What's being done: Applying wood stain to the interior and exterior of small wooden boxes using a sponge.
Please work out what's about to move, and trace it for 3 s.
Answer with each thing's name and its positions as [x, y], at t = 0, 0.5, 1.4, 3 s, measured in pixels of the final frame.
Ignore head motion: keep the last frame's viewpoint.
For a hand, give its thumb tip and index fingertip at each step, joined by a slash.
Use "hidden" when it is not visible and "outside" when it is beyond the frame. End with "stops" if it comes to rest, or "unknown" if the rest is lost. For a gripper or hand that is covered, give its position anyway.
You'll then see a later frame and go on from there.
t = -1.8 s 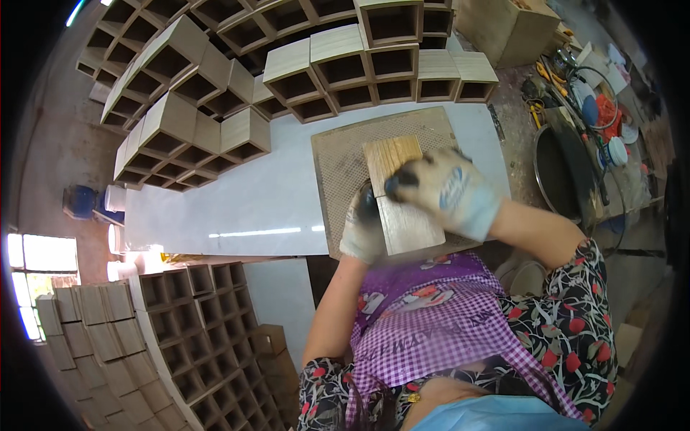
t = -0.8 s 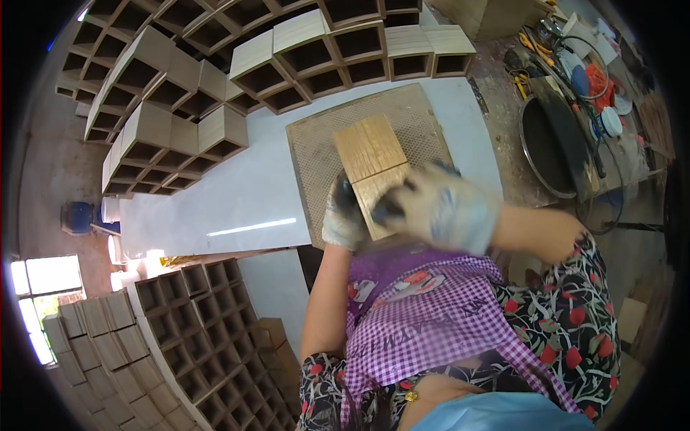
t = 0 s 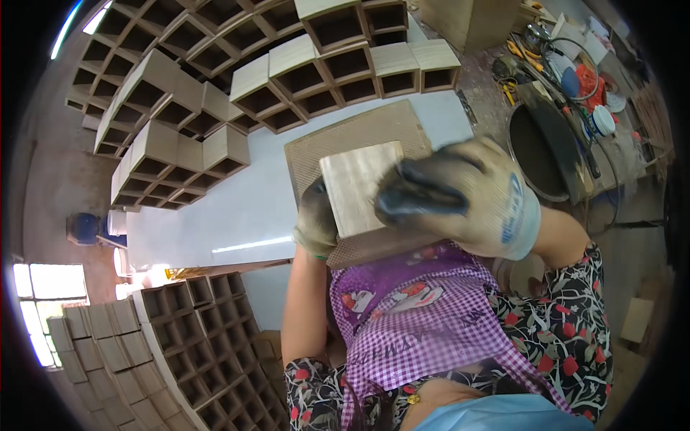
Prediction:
pair of small wooden boxes: [364, 191] [357, 173] [362, 178] [396, 198]
brown stain-soaked sponge: [390, 205] [342, 201] [358, 149] [365, 256]
left hand: [335, 178]/[356, 165] [329, 173]/[344, 161] [343, 201]/[338, 177] [362, 203]/[374, 188]
right hand: [418, 221]/[398, 213] [371, 203]/[354, 196] [389, 155]/[368, 137] [392, 270]/[384, 258]

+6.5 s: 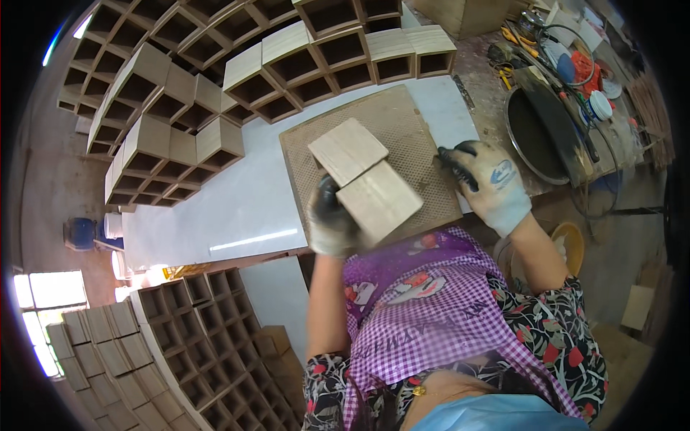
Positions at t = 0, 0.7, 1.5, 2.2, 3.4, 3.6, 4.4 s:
pair of small wooden boxes: [364, 178] [362, 185] [360, 185] [359, 193] [333, 180] [333, 176] [356, 171]
brown stain-soaked sponge: [447, 167] [316, 139] [371, 254] [373, 236] [331, 123] [342, 144] [424, 145]
left hand: [345, 190]/[347, 173] [328, 181]/[341, 162] [342, 184]/[345, 167] [313, 184]/[341, 170] [335, 184]/[324, 172] [337, 179]/[325, 170] [316, 175]/[324, 158]
right hand: [463, 176]/[449, 154] [338, 139]/[322, 136] [392, 260]/[374, 250] [400, 242]/[374, 237] [342, 121]/[331, 113] [351, 148]/[344, 142] [438, 155]/[421, 138]

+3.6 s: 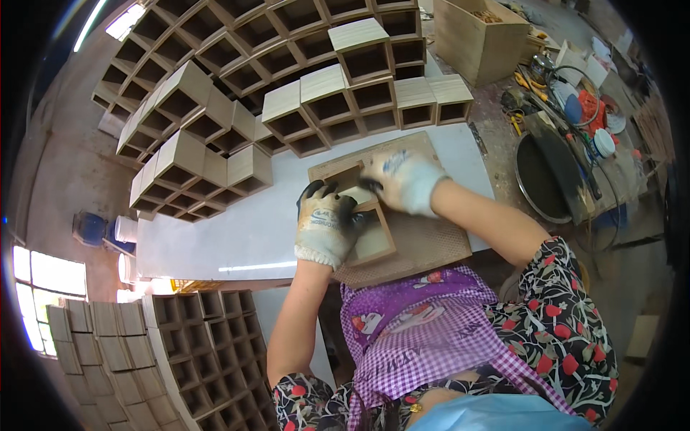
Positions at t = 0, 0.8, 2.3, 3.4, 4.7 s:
pair of small wooden boxes: [358, 211] [379, 209] [381, 216] [387, 213] [388, 209]
brown stain-soaked sponge: [369, 183] [441, 189] [406, 227] [401, 218] [422, 259]
left hand: [361, 214]/[351, 206] [344, 210]/[352, 195] [384, 224]/[375, 207] [377, 219]/[373, 160] [381, 216]/[382, 202]
right hand: [377, 188]/[370, 182] [453, 198]/[438, 182] [428, 238]/[415, 223] [421, 219]/[410, 212] [445, 264]/[424, 251]

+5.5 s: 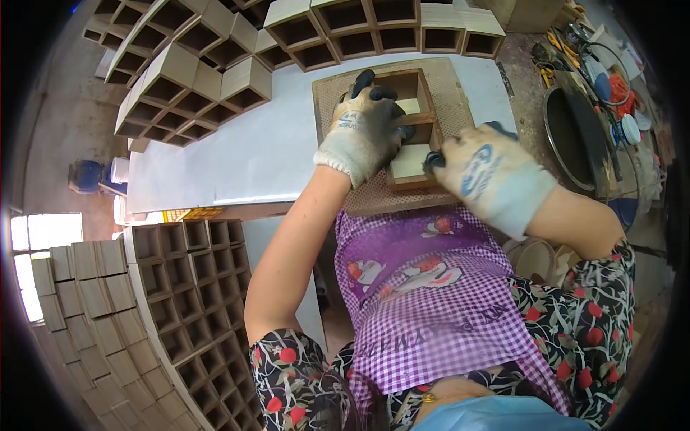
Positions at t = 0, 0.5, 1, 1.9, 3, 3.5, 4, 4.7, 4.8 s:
pair of small wooden boxes: [405, 129] [398, 129] [342, 139] [263, 261] [253, 255] stops
pair of small wooden boxes: [461, 30] [461, 30] [461, 30] [461, 30] [461, 30] [461, 30] [433, 42] [433, 115] [435, 114]
brown stain-soaked sponge: [433, 166] [445, 171] [487, 133] [495, 146] [486, 133] [480, 147] [487, 161] [596, 144] [590, 141]
left hand: [406, 129]/[398, 116] [401, 131]/[394, 120] [332, 157]/[317, 156] [253, 256]/[250, 268] [232, 226]/[220, 207] [480, 63]/[450, 43] [415, 51]/[418, 43] [400, 113]/[412, 109] unknown
right hand: [456, 184]/[449, 173] [479, 182]/[469, 174] [484, 142]/[476, 114] [490, 158]/[481, 128] [500, 140]/[488, 116] [479, 147]/[470, 127] [495, 144]/[485, 141] [608, 138]/[604, 125] [602, 134]/[599, 122]

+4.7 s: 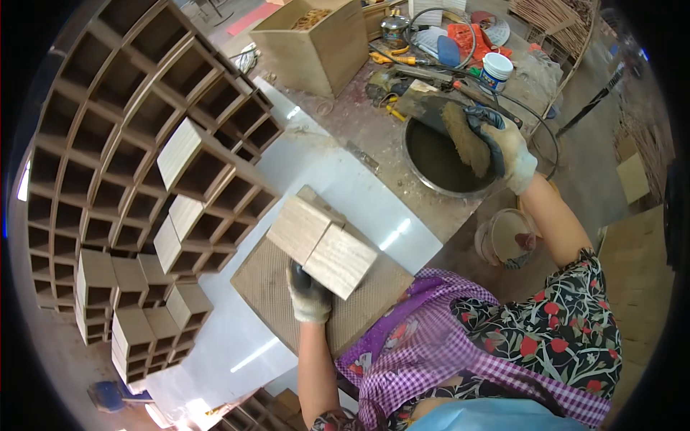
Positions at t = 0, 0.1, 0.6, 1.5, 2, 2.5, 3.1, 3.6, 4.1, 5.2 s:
pair of small wooden boxes: [322, 245] [323, 243] [327, 235] [325, 236] [325, 236] [325, 237] [324, 238] [324, 240] [327, 238] [296, 293]
brown stain-soaked sponge: [466, 141] [459, 142] [447, 158] [447, 162] [453, 153] [442, 118] [447, 112] [435, 115] [457, 107] [296, 273]
right hand: [472, 125]/[462, 115] [466, 125]/[456, 115] [450, 144]/[440, 131] [447, 151]/[435, 141] [455, 136]/[442, 126] [450, 126]/[445, 111] [446, 119]/[450, 105] [437, 125]/[437, 111] [459, 111]/[456, 93] [312, 280]/[292, 261]

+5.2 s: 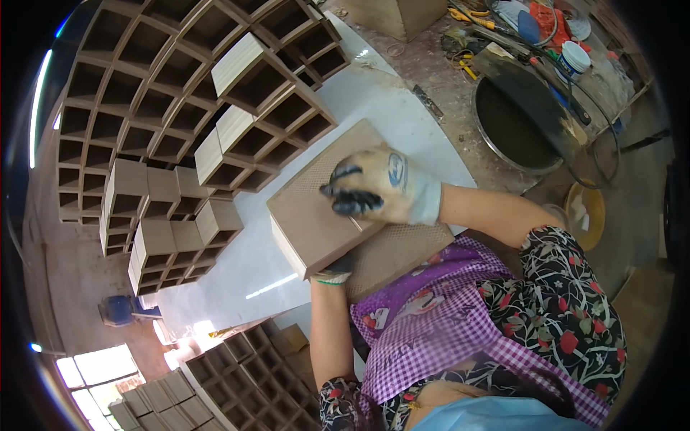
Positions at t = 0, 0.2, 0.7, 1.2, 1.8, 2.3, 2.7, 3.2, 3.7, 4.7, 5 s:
pair of small wooden boxes: [332, 226] [342, 216] [349, 214] [347, 218] [345, 229] [352, 227] [350, 231] [355, 231] [356, 224] [354, 226] [351, 229]
brown stain-soaked sponge: [340, 200] [362, 188] [373, 180] [360, 205] [310, 233] [284, 211] [327, 305] [320, 219] [303, 210] [337, 207] [386, 275]
left hand: [330, 215]/[334, 195] [309, 228]/[323, 208] [303, 225]/[322, 203] [310, 223]/[328, 201] [321, 224]/[337, 202] [319, 225]/[337, 200] [321, 233]/[343, 206] [320, 239]/[337, 217] [342, 240]/[347, 215] [313, 235]/[330, 214] [316, 238]/[331, 217]
right hand: [354, 211]/[338, 188] [368, 206]/[358, 186] [368, 197]/[363, 180] [366, 219]/[353, 201] [322, 233]/[304, 216] [297, 216]/[278, 199] [352, 303]/[326, 296] [331, 219]/[318, 203] [312, 217]/[305, 205] [360, 228]/[337, 216] [407, 277]/[387, 272]

